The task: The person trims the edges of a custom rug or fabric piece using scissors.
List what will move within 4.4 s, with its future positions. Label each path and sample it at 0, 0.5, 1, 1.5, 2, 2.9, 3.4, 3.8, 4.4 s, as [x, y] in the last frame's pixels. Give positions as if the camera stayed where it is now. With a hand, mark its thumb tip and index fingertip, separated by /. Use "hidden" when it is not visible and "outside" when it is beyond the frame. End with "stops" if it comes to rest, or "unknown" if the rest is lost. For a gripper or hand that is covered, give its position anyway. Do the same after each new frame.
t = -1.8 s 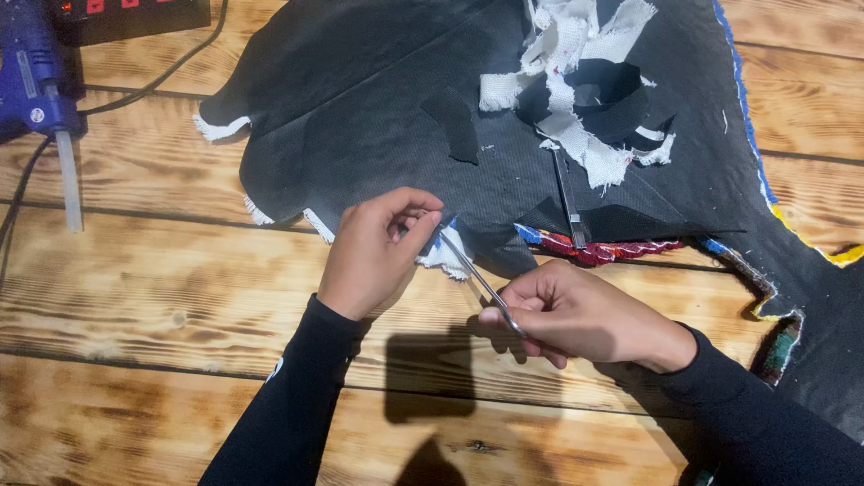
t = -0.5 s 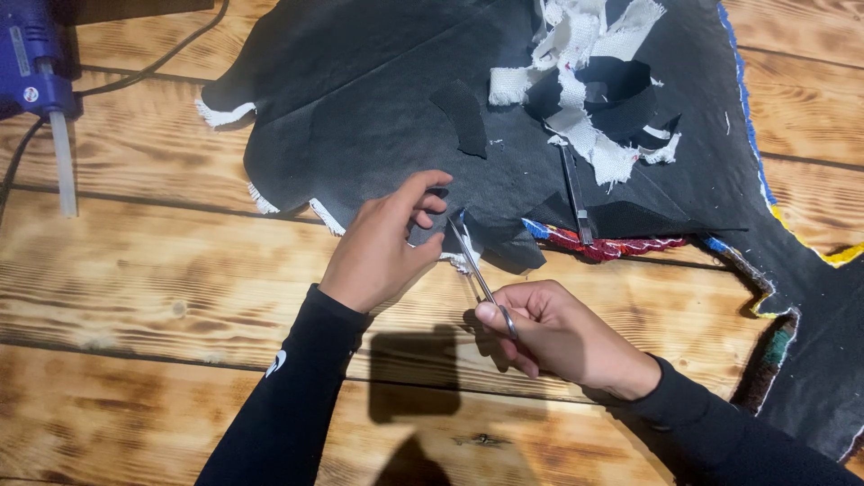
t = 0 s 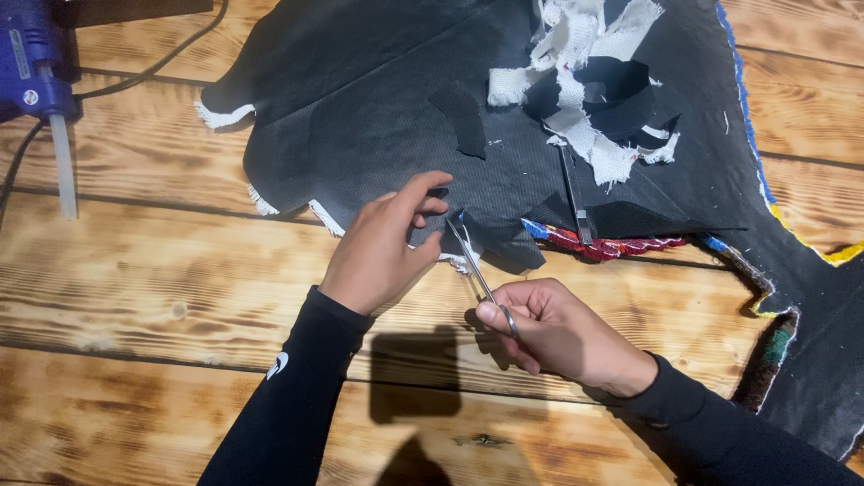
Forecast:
silver metal scissors: [481, 278] [508, 260] [488, 201] [429, 219] [453, 209] [503, 181] [544, 218] [524, 232] [527, 226]
left hand: [440, 238]/[445, 177] [462, 250]/[458, 178] [447, 226]/[447, 175] [440, 242]/[448, 171] [452, 239]/[449, 170] [459, 238]/[464, 199] [450, 210]/[455, 198] [440, 205]/[446, 182] [448, 230]/[449, 222]
right hand: [481, 308]/[487, 338] [513, 294]/[522, 333] [479, 262]/[485, 261] [459, 255]/[476, 227] [465, 244]/[482, 219] [486, 236]/[508, 237] [568, 268]/[566, 228] [564, 270]/[554, 239] [562, 266]/[553, 235]

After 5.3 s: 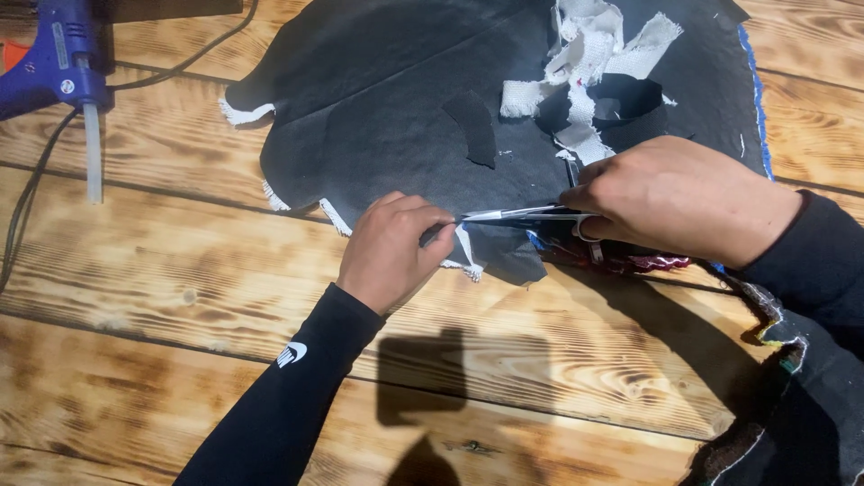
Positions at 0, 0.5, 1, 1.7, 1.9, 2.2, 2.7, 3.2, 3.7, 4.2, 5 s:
silver metal scissors: [524, 213] [524, 214] [520, 212] [517, 216] [518, 215] [519, 216] [520, 218] [514, 215] [520, 217] [517, 216] [499, 250]
left hand: [450, 229]/[449, 223] [449, 229]/[448, 226] [451, 234]/[449, 232] [442, 226]/[437, 225] [439, 223]/[434, 222] [436, 224]/[429, 225] [435, 217]/[429, 218] [435, 218]/[428, 219] [430, 224]/[423, 224] [431, 229]/[421, 232] [434, 231]/[423, 235]
right hand: [587, 240]/[582, 216] [588, 241]/[582, 215] [585, 228]/[576, 210] [579, 242]/[592, 213] [592, 230]/[597, 216] [580, 245]/[593, 215] [580, 247]/[562, 211] [577, 235]/[574, 209] [585, 239]/[570, 206] [579, 240]/[569, 207] [524, 311]/[552, 302]

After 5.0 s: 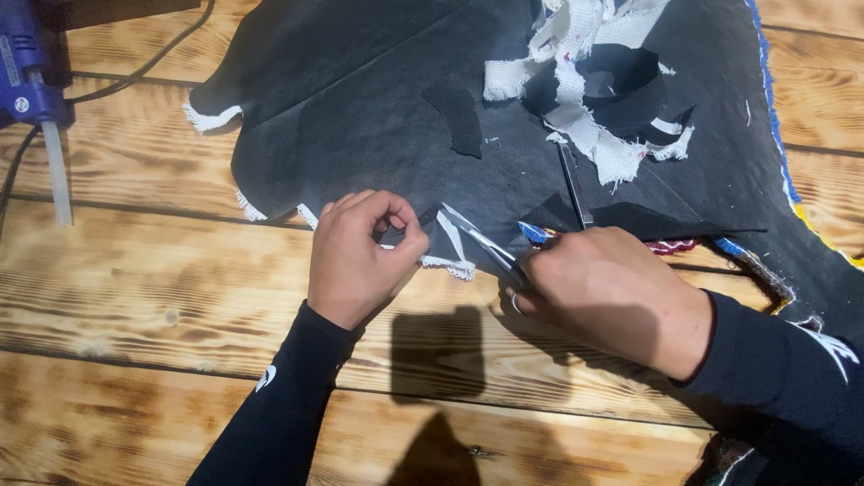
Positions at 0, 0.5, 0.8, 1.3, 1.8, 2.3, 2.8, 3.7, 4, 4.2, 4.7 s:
silver metal scissors: [486, 243] [494, 239] [486, 242] [490, 240] [520, 247] [500, 267] [498, 267] [500, 269] [498, 263] stops
left hand: [415, 226]/[404, 231] [414, 226]/[403, 233] [426, 229]/[410, 225] [432, 218]/[423, 225] [442, 219]/[445, 210] [445, 214]/[437, 217] [449, 213]/[441, 212] [448, 216]/[444, 210] [450, 219]/[446, 207] stops
right hand: [514, 307]/[544, 295] [527, 300]/[580, 290] [522, 297]/[560, 283] [525, 296]/[565, 284] [534, 282]/[567, 322] [520, 292]/[517, 336] [520, 295]/[516, 336] [521, 298]/[516, 338] [522, 288]/[517, 332] [521, 286]/[516, 330] [528, 285]/[526, 322]

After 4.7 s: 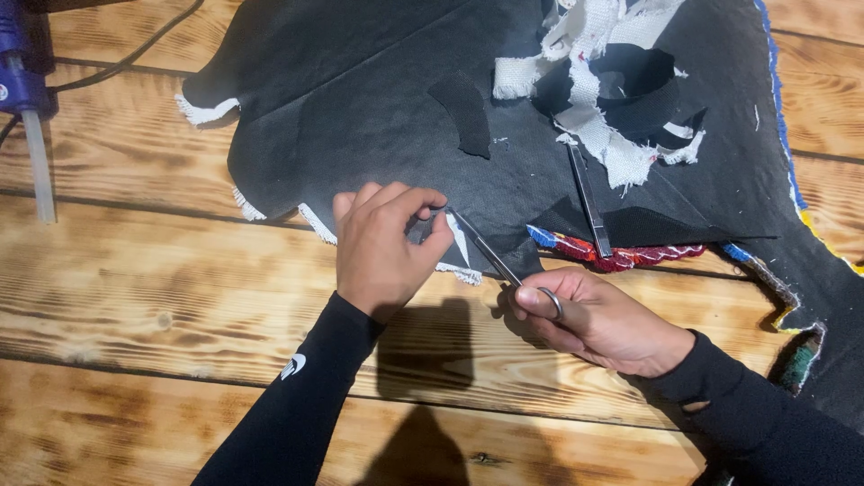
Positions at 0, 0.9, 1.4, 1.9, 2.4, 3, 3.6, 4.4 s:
silver metal scissors: [497, 263] [514, 253] [510, 243] [511, 243] [515, 242] [507, 247] stops
right hand: [526, 289]/[522, 325] [545, 267]/[545, 307] [542, 255]/[542, 293] [545, 251]/[545, 291] [553, 248]/[555, 291] [535, 261]/[540, 301] [546, 261]/[546, 302] [548, 248]/[545, 290]

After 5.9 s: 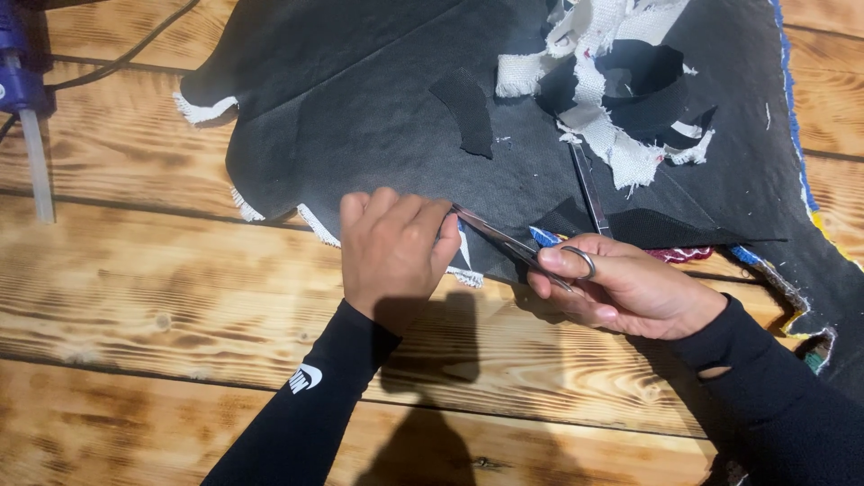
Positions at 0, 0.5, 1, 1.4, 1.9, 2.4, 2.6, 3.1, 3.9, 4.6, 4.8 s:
silver metal scissors: [517, 248] [524, 245] [513, 244] [506, 240] [512, 239] [507, 242] [504, 243] [504, 250] [493, 255] [490, 255] [484, 258]
left hand: [457, 218]/[446, 205] [441, 217]/[437, 216] [439, 218]/[434, 219] [439, 218]/[433, 220] [435, 219]/[427, 221] stops
right hand: [547, 250]/[546, 294] [548, 297]/[545, 271] [543, 255]/[552, 293] [535, 250]/[547, 285] [543, 247]/[555, 289] [541, 254]/[551, 293] [537, 256]/[542, 294] [522, 274]/[531, 308] [512, 278]/[531, 311] [508, 276]/[534, 314] [510, 290]/[507, 318]

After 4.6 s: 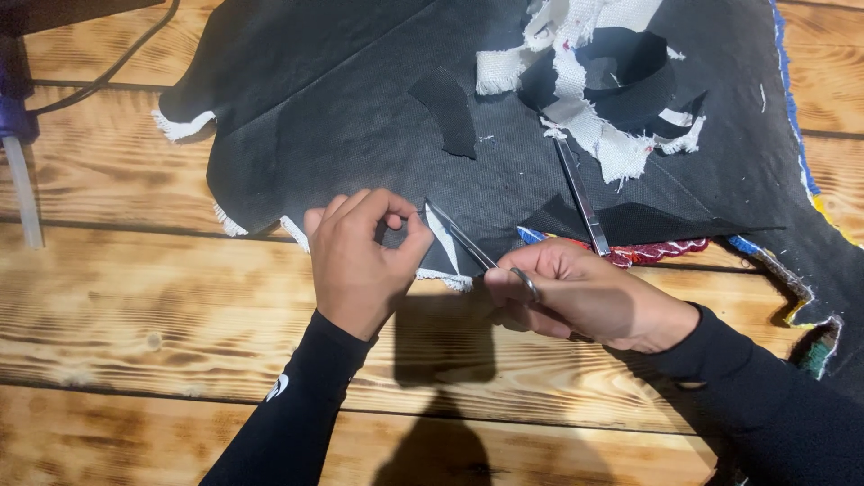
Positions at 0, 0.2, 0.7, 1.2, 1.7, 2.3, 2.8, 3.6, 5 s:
silver metal scissors: [478, 254] [473, 257] [481, 267] [473, 284] [468, 307] [492, 346] [503, 324] [498, 300] [514, 276]
left hand: [418, 219]/[408, 225] [418, 219]/[408, 226] [414, 222]/[405, 227] [413, 222]/[409, 226] [414, 219]/[410, 220] [411, 217]/[408, 219] [448, 271]/[450, 238] [431, 242]/[451, 221] [435, 263]/[425, 258]
right hand: [497, 275]/[525, 312] [500, 289]/[499, 317] [506, 300]/[523, 332] [498, 354]/[511, 331] [490, 366]/[507, 347] [519, 416]/[536, 392] [519, 398]/[565, 399] [514, 364]/[567, 382] [540, 305]/[546, 340]

